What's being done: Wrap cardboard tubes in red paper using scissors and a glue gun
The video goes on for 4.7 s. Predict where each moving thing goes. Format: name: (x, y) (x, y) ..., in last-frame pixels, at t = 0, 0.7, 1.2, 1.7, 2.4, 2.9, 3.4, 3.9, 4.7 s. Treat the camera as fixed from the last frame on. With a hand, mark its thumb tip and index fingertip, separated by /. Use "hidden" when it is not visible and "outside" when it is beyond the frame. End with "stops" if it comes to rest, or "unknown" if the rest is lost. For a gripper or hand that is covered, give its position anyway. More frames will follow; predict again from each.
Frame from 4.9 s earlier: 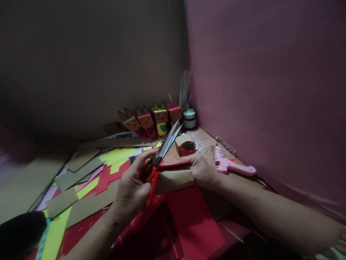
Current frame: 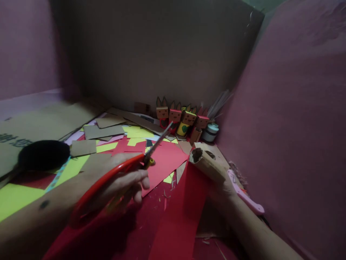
brown cardboard tube: (208, 165) hidden hidden (203, 166) (191, 177) (162, 137) (161, 139) (155, 146) (186, 161)
red paper strip: (182, 211) hidden hidden (189, 216) (193, 224) (175, 172) (175, 167) (169, 169) (173, 187)
wide red paper sheet: (159, 160) (160, 163) (162, 162) (136, 130) (147, 134) stops

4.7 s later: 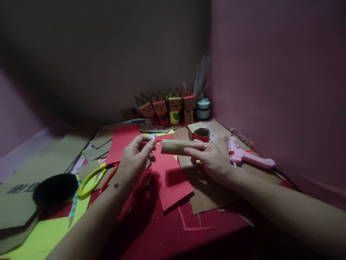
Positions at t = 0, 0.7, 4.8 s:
brown cardboard tube: (178, 147) (161, 140) (168, 145)
pink glue gun: (247, 157) (247, 157) (210, 163)
left hand: (160, 144)/(156, 146) (160, 146)/(163, 143) (166, 149)/(172, 145)
right hand: (184, 149)/(187, 160) (215, 146)/(205, 145) (205, 172)/(190, 150)

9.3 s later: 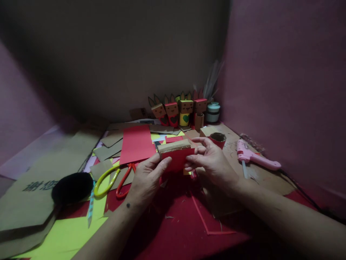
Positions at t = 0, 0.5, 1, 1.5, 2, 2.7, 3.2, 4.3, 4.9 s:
brown cardboard tube: (174, 147) (176, 148) (177, 148) (177, 149) (177, 150) (177, 153) (176, 153) (177, 155) (180, 153)
red paper strip: (177, 159) (178, 159) (178, 160) (178, 160) (178, 160) (178, 163) (177, 163) (179, 166) (180, 164)
left hand: (173, 156)/(177, 148) (172, 156)/(177, 154) (172, 157)/(177, 156) (172, 157)/(178, 157) (174, 158)/(179, 154) (175, 159)/(179, 153) (177, 160)/(178, 153) (176, 163)/(179, 152) (172, 161)/(181, 153)
right hand: (186, 156)/(192, 141) (187, 156)/(191, 145) (186, 156)/(190, 154) (185, 156)/(190, 159) (188, 156)/(191, 159) (188, 157)/(188, 161) (188, 159)/(188, 161) (187, 162)/(180, 155) (194, 155)/(190, 159)

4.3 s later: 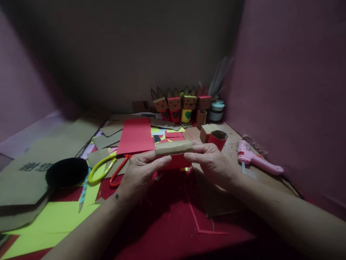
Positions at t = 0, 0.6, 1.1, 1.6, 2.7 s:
right hand: (184, 156)/(177, 148) (192, 150)/(187, 154) (185, 161)/(182, 155) (186, 156)/(184, 154) (185, 160)/(180, 155)

